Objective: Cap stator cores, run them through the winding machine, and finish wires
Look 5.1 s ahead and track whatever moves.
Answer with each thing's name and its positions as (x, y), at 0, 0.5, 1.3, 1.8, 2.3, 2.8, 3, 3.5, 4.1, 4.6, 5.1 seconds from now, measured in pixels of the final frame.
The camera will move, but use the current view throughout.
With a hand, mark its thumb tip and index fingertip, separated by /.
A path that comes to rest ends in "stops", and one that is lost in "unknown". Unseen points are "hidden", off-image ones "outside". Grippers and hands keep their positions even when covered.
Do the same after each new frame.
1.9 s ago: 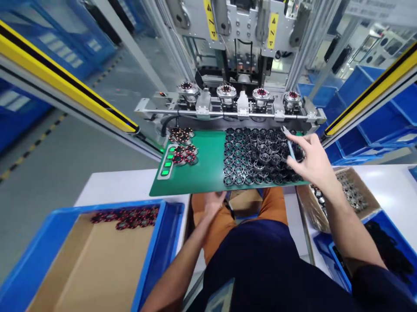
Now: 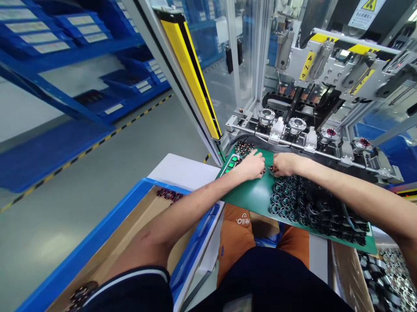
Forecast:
red-wire wound stator: (330, 133) (330, 133) (327, 128) (259, 183) (258, 179) (257, 176) stops
red-wire wound stator: (364, 143) (362, 143) (359, 144) (290, 202) (267, 181) stops
black-capped steel stator core: hidden hidden hidden hidden hidden (274, 218) (281, 224) (244, 201) (229, 204) (226, 202) (248, 134)
black-capped steel stator core: hidden hidden hidden hidden hidden (286, 219) (292, 224) (262, 208) (257, 204) (248, 205) (296, 131)
left hand: (261, 176)/(259, 173) (297, 146)/(296, 139) (332, 135)/(324, 128) (260, 190)/(255, 189) (262, 191)/(263, 184) (276, 216)/(274, 214) (277, 225)/(269, 219) (245, 198)/(242, 187) (239, 195)/(239, 186) (237, 197)/(234, 187) (253, 136)/(250, 123)
right hand: (272, 176)/(273, 170) (342, 137)/(339, 132) (356, 152)/(358, 151) (297, 207)/(294, 206) (282, 202)/(282, 195) (282, 219)/(282, 216) (284, 228)/(285, 224) (256, 211)/(256, 200) (252, 205)/(254, 193) (244, 205)/(245, 197) (293, 137)/(296, 128)

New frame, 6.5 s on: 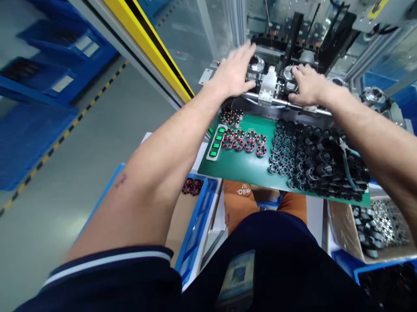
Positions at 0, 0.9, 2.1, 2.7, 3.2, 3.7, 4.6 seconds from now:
black-capped steel stator core: hidden (262, 178) (231, 175) (231, 173) (272, 138) (333, 78) (333, 89)
black-capped steel stator core: hidden (281, 181) (262, 178) (256, 176) (351, 140) (373, 93) (359, 98)
right hand: (289, 100)/(290, 70) (274, 194)/(280, 174) (254, 184)/(256, 173) (249, 180)/(249, 171) (347, 150)/(351, 134) (359, 96)/(374, 87) (358, 108)/(364, 87)

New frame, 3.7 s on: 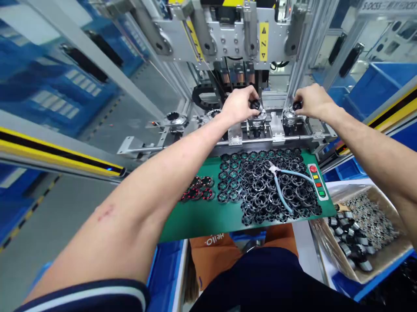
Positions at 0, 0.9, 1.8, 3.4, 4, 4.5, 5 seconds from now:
red-wire wound stator: (208, 195) (208, 195) (208, 195) hidden (197, 207) (215, 255) outside
black-capped steel stator core: (255, 106) (259, 115) (257, 112) (257, 112) (257, 112) (257, 112) hidden
black-capped steel stator core: (297, 106) (290, 113) hidden (295, 111) (295, 111) (295, 111) hidden
left hand: (256, 115)/(257, 101) (260, 125)/(260, 107) (184, 121)/(187, 108) unknown
right hand: (287, 111)/(296, 101) (293, 121)/(289, 103) (282, 115)/(279, 100) unknown

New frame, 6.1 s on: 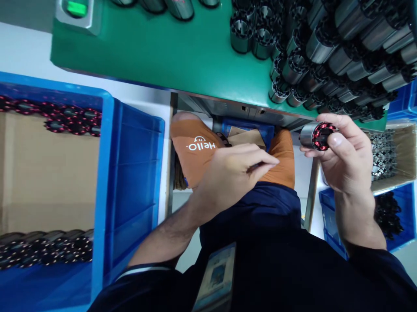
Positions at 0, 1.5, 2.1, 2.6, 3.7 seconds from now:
red-wire wound stator: (319, 136) (283, 152) (281, 159) (272, 149) (270, 153)
left hand: (276, 164)/(279, 165) (283, 179)/(267, 131) (292, 171)/(299, 131) (287, 147)/(279, 140) (288, 162)/(288, 148)
right hand: (324, 137)/(317, 120) (286, 157)/(291, 125) (279, 166)/(282, 136) unknown

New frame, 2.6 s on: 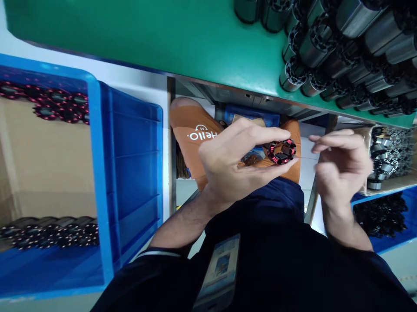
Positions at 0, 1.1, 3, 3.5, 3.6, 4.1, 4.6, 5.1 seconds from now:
red-wire wound stator: (281, 150) (278, 152) (293, 171) (291, 165) (289, 167) (282, 154) (260, 35) (260, 35)
left hand: (299, 149)/(292, 141) (298, 164)/(300, 148) (289, 174)/(300, 168) (289, 173)/(296, 163) (290, 171)/(299, 166) (277, 159)/(285, 146) (238, 12)/outside unknown

